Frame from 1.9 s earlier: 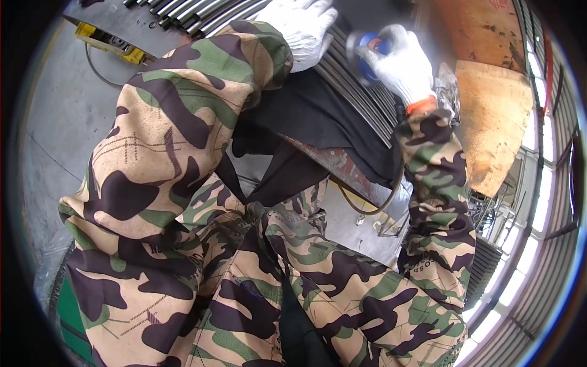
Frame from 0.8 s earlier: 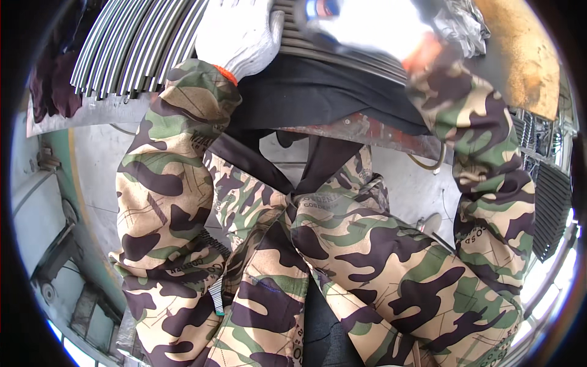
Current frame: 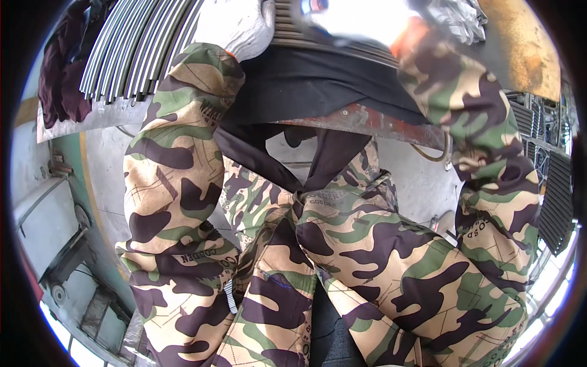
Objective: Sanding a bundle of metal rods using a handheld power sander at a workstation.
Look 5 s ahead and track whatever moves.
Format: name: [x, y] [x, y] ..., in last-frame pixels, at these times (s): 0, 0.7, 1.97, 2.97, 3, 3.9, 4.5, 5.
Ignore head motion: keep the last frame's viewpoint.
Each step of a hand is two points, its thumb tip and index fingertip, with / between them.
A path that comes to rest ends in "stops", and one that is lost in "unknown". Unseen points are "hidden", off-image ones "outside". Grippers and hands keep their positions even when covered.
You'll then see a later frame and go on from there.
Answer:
blue handheld power sander: [315, 11] [318, 18] [332, 9] [329, 6] [329, 8] [336, 2] [327, 10] [335, 6]
small bundle of metal rods: [293, 31] [292, 30] [307, 30] [303, 28] [303, 27] [312, 31] [300, 22] [306, 19]
left hand: [266, 2]/outside [270, 2]/outside [278, 1]/outside outside outside outside outside outside
right hand: [314, 5]/outside [315, 15]/outside [329, 7]/outside [328, 9]/outside [328, 14]/outside [335, 1]/outside [330, 13]/outside [336, 11]/outside

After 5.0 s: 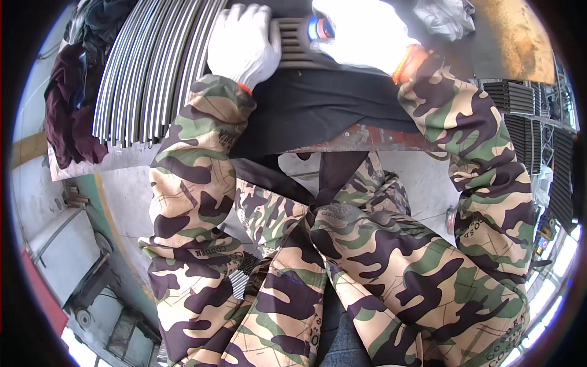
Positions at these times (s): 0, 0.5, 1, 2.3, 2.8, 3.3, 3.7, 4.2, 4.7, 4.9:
blue handheld power sander: [321, 30] [316, 27] [313, 35] [315, 38] [327, 29] [313, 45] [301, 38] [345, 37] [376, 36] [369, 50]
small bundle of metal rods: [297, 44] [293, 39] [291, 39] [290, 43] [303, 45] [288, 45] [281, 46] [313, 45] [321, 47] [323, 55]
left hand: [276, 23]/[273, 8] [273, 3]/outside [275, 4]/outside [268, 9]/outside [270, 15]/[260, 2] [264, 17]/[258, 4] [260, 16]/[255, 5] [267, 16]/[261, 6] [265, 19]/[259, 13] [262, 32]/[260, 23]
right hand: [322, 36]/[330, 11] [318, 32]/[328, 8] [313, 38]/[322, 11] [316, 37]/[324, 14] [324, 32]/[334, 11] [321, 42]/[321, 19] [308, 35]/[307, 17] [347, 35]/[355, 16] [375, 41]/[386, 25] [370, 52]/[378, 34]

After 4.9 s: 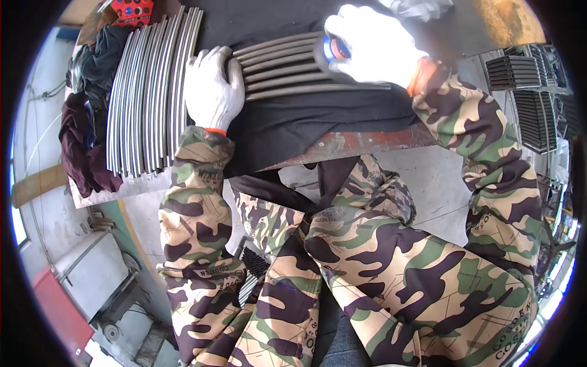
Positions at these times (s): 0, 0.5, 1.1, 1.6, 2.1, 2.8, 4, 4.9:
blue handheld power sander: [336, 50] [326, 50] [298, 56] [273, 39] [295, 50] [288, 47] [315, 39] [333, 42]
small bundle of metal rods: [295, 66] [293, 68] [275, 74] [279, 82] [284, 72] [287, 68] [286, 68] [290, 61]
left hand: [233, 57]/[230, 49] [238, 59]/[227, 41] [239, 68]/[229, 50] [244, 77]/[227, 53] [245, 63]/[226, 42] [244, 47]/[226, 31] [238, 55]/[220, 35] [225, 53]/[209, 37]
right hand: [336, 53]/[342, 32] [329, 47]/[324, 23] [300, 56]/[295, 31] [274, 47]/[271, 20] [294, 59]/[291, 31] [288, 56]/[283, 28] [312, 43]/[314, 15] [337, 40]/[330, 18]

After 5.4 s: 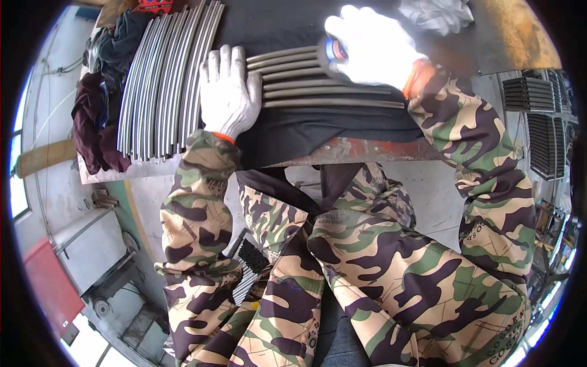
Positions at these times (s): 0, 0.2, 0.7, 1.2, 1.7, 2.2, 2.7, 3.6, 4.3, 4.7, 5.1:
blue handheld power sander: [337, 51] [325, 57] [331, 44] [308, 67] [291, 51] [313, 68] [285, 50] [297, 44] [288, 39] [337, 25] [394, 21]
small bundle of metal rods: [301, 78] [295, 72] [305, 70] [286, 75] [287, 75] [290, 67] [283, 71] [293, 80] [295, 85] [305, 88] [308, 91]
left hand: [253, 72]/[237, 48] [253, 61]/[237, 39] [257, 59]/[238, 40] [254, 68]/[248, 42] [253, 55]/[241, 36] [253, 48]/[240, 32] [253, 46]/[240, 32] [260, 67]/[248, 46] [254, 81]/[244, 55] [270, 102]/[242, 67] [277, 114]/[244, 69]
right hand: [339, 52]/[340, 32] [328, 55]/[324, 33] [330, 47]/[336, 26] [308, 67]/[304, 42] [293, 50]/[290, 31] [312, 67]/[310, 44] [284, 53]/[282, 32] [298, 43]/[295, 24] [289, 38]/[292, 21] [339, 10]/[342, 1] [388, 14]/[394, 7]

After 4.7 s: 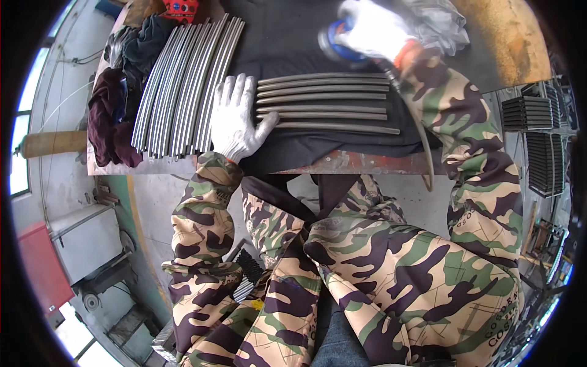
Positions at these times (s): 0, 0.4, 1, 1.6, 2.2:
blue handheld power sander: [345, 41] [403, 37] [373, 80] [334, 91] [308, 84]
small bundle of metal rods: [310, 102] [313, 105] [311, 101] [302, 104] [295, 99]
left hand: [276, 113]/[251, 78] [282, 125]/[253, 79] [283, 120]/[252, 76] [284, 120]/[257, 80] [269, 96]/[255, 69]
right hand: [347, 26]/[351, 16] [398, 30]/[405, 22] [372, 69]/[373, 55] [335, 80]/[333, 67] [309, 72]/[307, 59]

